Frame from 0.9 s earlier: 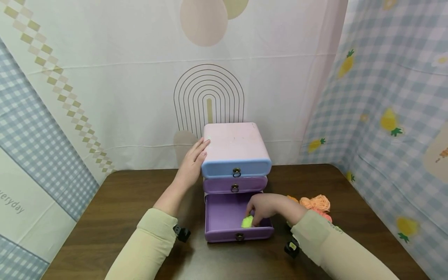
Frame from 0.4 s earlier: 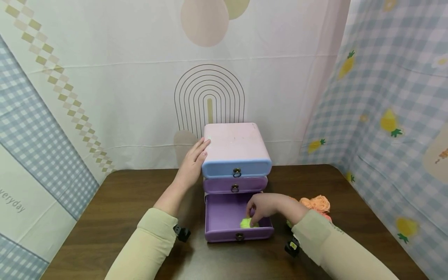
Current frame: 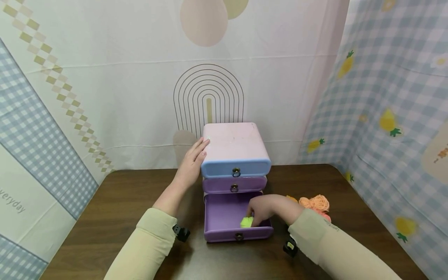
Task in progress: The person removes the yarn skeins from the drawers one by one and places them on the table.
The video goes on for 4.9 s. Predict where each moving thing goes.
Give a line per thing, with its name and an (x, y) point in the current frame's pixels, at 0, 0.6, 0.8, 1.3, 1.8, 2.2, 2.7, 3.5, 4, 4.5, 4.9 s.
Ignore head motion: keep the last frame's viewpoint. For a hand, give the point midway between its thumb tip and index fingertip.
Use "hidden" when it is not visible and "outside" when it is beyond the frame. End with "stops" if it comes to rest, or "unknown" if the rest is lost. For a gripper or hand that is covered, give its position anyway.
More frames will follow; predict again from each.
small lime-green yarn ball: (246, 222) (246, 220) (248, 218) (261, 211) (285, 219) (299, 236) (302, 238) (299, 238) (303, 237) stops
right hand: (251, 225) (249, 221) (250, 219) (262, 212) (285, 218) (299, 233) (304, 236) (296, 236) (298, 235) (295, 232) (282, 234)

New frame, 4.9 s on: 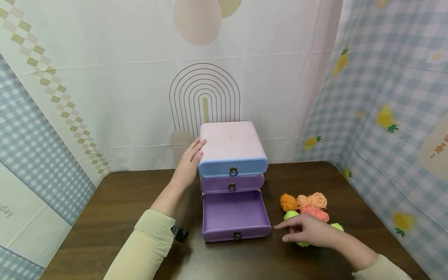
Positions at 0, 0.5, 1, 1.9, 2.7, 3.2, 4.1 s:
right hand: (281, 233) (263, 240) (248, 243) (242, 245) (239, 242) (238, 236) unknown

